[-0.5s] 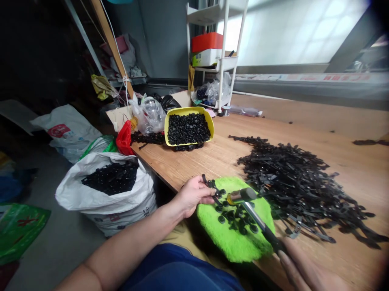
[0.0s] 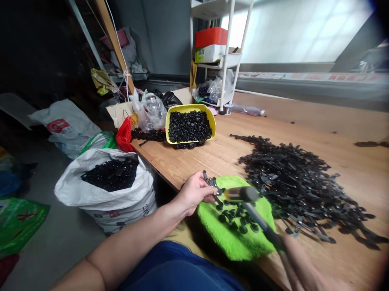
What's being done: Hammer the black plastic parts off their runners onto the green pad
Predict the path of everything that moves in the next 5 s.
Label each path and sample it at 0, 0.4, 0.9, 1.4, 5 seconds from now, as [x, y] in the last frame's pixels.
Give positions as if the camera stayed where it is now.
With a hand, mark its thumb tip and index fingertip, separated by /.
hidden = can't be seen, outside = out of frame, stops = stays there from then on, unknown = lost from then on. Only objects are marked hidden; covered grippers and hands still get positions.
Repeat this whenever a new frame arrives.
small mallet with yellow tip and black grip: hidden hidden [257, 219] [248, 222] [265, 196]
left hand: [219, 190]/[212, 182] [221, 189]/[212, 182] [222, 189]/[212, 182] [223, 189]/[211, 182] [225, 184]/[220, 182]

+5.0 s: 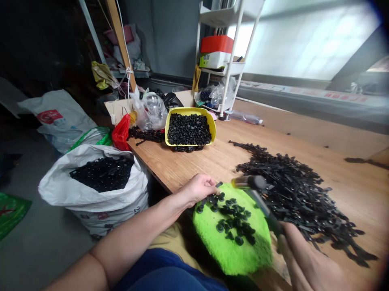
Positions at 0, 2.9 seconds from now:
small mallet with yellow tip and black grip: [264, 208] [260, 217]
black plastic runner with parts: [211, 196] [221, 200]
right hand: [281, 244]/[273, 234] [295, 262]/[284, 238]

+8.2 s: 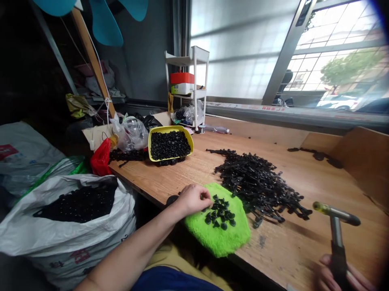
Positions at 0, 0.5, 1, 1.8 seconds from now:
left hand: [210, 200]/[209, 201] [211, 190]/[211, 189] [219, 192]/[217, 194] [253, 182]/[257, 183]

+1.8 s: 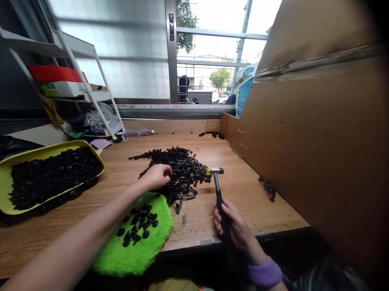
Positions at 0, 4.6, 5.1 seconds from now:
small mallet with yellow tip and black grip: [219, 198] [141, 229] [148, 219]
left hand: [167, 178]/[171, 177] [108, 227]/[102, 226] [110, 225]/[112, 223]
right hand: [222, 203]/[215, 206] [159, 238]/[150, 223] unknown

